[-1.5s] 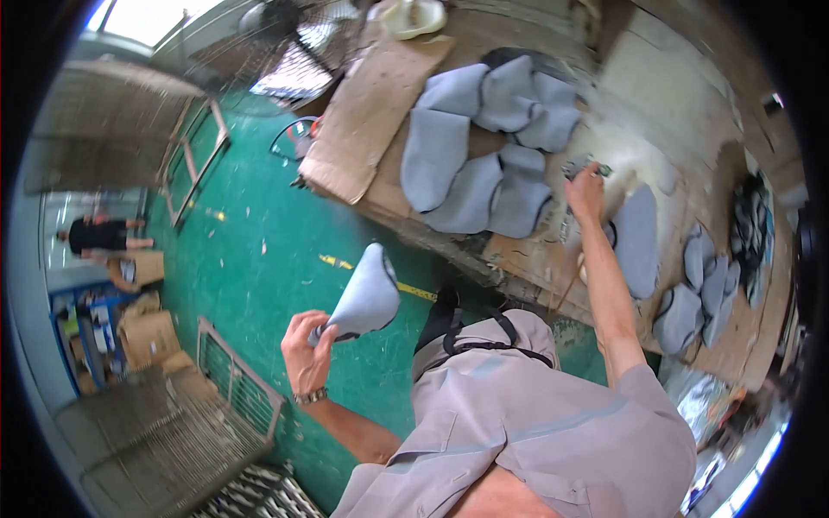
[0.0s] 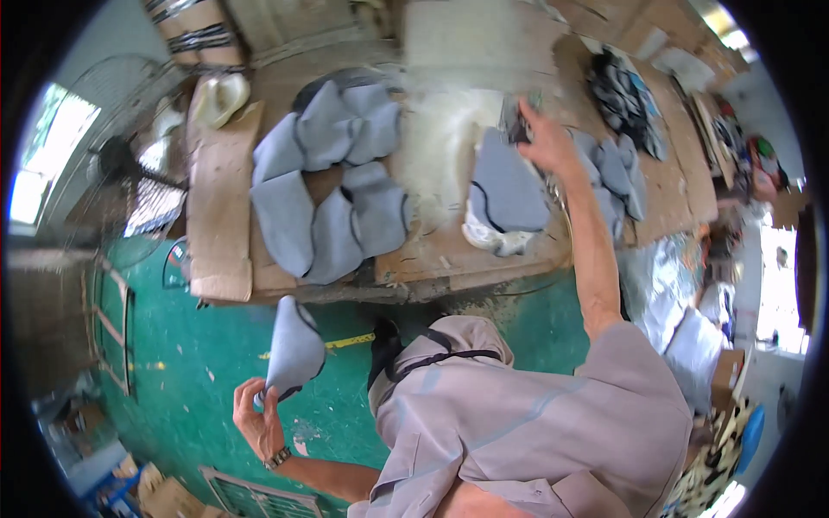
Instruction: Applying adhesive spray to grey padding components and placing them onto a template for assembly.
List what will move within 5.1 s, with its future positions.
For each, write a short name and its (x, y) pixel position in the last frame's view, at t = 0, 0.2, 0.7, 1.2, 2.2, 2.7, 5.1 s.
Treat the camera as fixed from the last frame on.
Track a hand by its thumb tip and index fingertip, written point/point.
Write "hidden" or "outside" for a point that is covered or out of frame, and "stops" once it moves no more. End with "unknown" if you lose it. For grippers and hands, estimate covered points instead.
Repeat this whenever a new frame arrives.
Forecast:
grey padded shoe upper: (294, 350) (294, 353) (277, 363) (268, 353) (233, 223) (233, 223) hidden
metal adhesive spray gun: (517, 123) (490, 157) (492, 161) (505, 166) (485, 162) (485, 162) hidden
left hand: (273, 389)/(263, 382) (277, 393)/(265, 388) (274, 387)/(266, 386) (262, 378)/(252, 375) (231, 266)/(216, 265) (329, 398)/(326, 395) outside
right hand: (528, 147)/(529, 105) (496, 179)/(489, 154) (508, 178)/(508, 156) (519, 181)/(523, 164) (464, 342)/(473, 317) (343, 407)/(332, 398) outside

